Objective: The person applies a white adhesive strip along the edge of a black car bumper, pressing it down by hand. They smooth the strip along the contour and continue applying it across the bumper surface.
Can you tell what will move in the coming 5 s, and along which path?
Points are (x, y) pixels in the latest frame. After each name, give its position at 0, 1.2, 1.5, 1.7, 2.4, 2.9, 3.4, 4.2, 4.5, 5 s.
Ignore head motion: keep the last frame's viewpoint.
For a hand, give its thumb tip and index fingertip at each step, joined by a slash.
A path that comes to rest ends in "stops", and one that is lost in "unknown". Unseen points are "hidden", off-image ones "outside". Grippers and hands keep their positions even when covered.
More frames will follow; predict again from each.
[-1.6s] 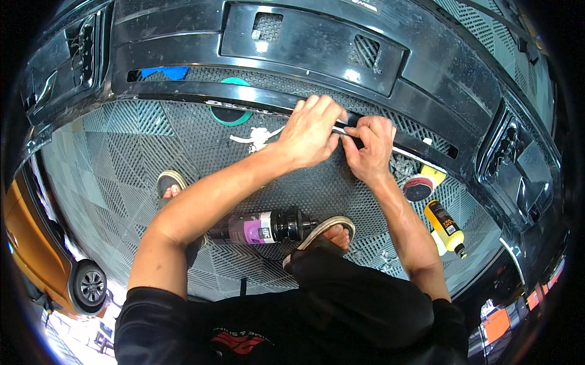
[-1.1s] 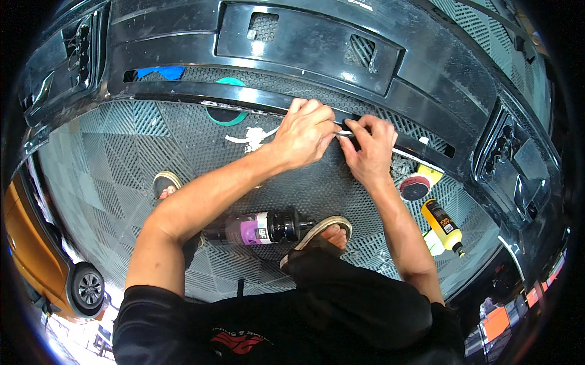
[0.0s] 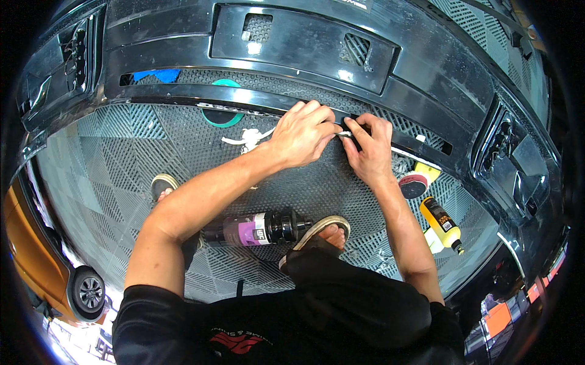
right hand: (345, 140)/(348, 124) (347, 140)/(349, 126) (346, 141)/(347, 130) (344, 142)/(347, 133) (346, 145)/(352, 141) (350, 145)/(355, 122) (351, 142)/(353, 134) (348, 142)/(350, 132) (345, 154)/(357, 149) (333, 140)/(337, 118)

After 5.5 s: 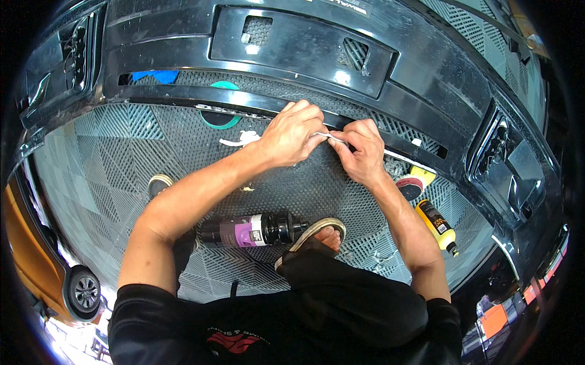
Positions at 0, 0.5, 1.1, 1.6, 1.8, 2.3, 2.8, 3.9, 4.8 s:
white adhesive strip: (324, 135) (324, 128) (308, 177) (318, 148) (297, 160) (306, 180) stops
small razor blade: hidden hidden (297, 156) (297, 156) (297, 156) (297, 156) (297, 156) (347, 170) (356, 146)
left hand: (320, 140)/(321, 134) (327, 138)/(325, 130) (305, 186)/(308, 149) (286, 178)/(288, 166) (282, 172)/(284, 152) (297, 149)/(309, 126) (292, 162)/(297, 142) (335, 162)/(340, 142) (313, 139)/(328, 135)
right hand: (333, 141)/(334, 134) (335, 143)/(340, 136) (333, 167)/(336, 162) (381, 155)/(380, 148) (333, 192)/(337, 181) (336, 178)/(340, 166) (339, 174)/(342, 164) (350, 170)/(348, 165) (360, 143)/(364, 138)

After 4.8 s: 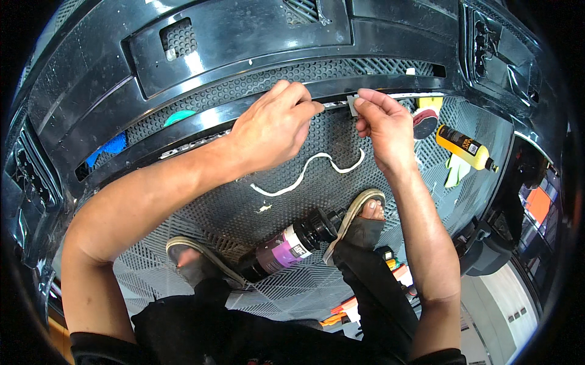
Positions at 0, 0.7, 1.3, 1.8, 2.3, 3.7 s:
small razor blade: (353, 105) (350, 108) (348, 106) (344, 108) (333, 111) (275, 127)
left hand: (304, 121)/(318, 109) (304, 125)/(314, 113) (306, 122)/(313, 112) (302, 121)/(315, 108) (301, 117)/(315, 100) (159, 143)/(163, 120)
right hand: (355, 100)/(356, 93) (351, 101)/(354, 98) (350, 100)/(350, 95) (345, 102)/(345, 97) (335, 105)/(335, 100) (275, 119)/(276, 114)

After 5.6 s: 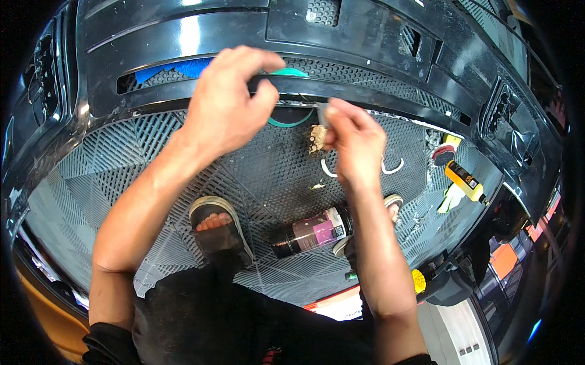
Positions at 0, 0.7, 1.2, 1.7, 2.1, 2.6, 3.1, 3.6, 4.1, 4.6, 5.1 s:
small razor blade: (323, 114) (378, 140) (393, 153) (387, 158) (428, 169) (488, 191) (454, 136) (446, 118) (401, 155) stops
left hand: (265, 84)/(276, 67) (291, 111)/(298, 102) (317, 169)/(321, 155) (265, 109)/(268, 98) (332, 186)/(338, 179) (396, 145)/(413, 107) (405, 129)/(411, 113) (405, 122)/(407, 114) (400, 120)/(402, 113) (398, 120)/(399, 114) (399, 122)/(405, 115)
right hand: (327, 110)/(325, 104) (377, 146)/(375, 137) (393, 156)/(390, 149) (387, 161)/(384, 156) (427, 172)/(426, 170) (488, 191)/(487, 187) (451, 139)/(448, 137) (444, 121)/(440, 118) (406, 154)/(408, 140) (404, 124)/(405, 114) (407, 123)/(408, 116)

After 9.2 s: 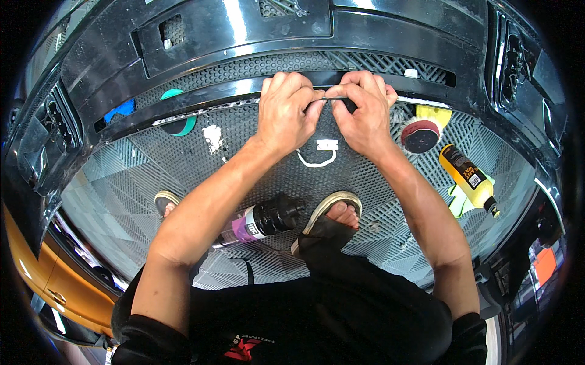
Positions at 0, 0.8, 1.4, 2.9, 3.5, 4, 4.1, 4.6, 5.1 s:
left hand: (319, 104)/(320, 97) (318, 105)/(320, 93) (315, 106)/(316, 99) (313, 106)/(314, 93) (315, 111)/(309, 104) (325, 106)/(328, 94) (325, 106)/(327, 95) (324, 104)/(325, 98) (324, 104)/(333, 95)
right hand: (338, 104)/(329, 97) (333, 104)/(329, 102) (331, 112)/(322, 92) (327, 107)/(323, 98) (327, 107)/(328, 101) (338, 105)/(337, 86) (341, 106)/(337, 84) (340, 105)/(340, 97) (340, 104)/(340, 92)

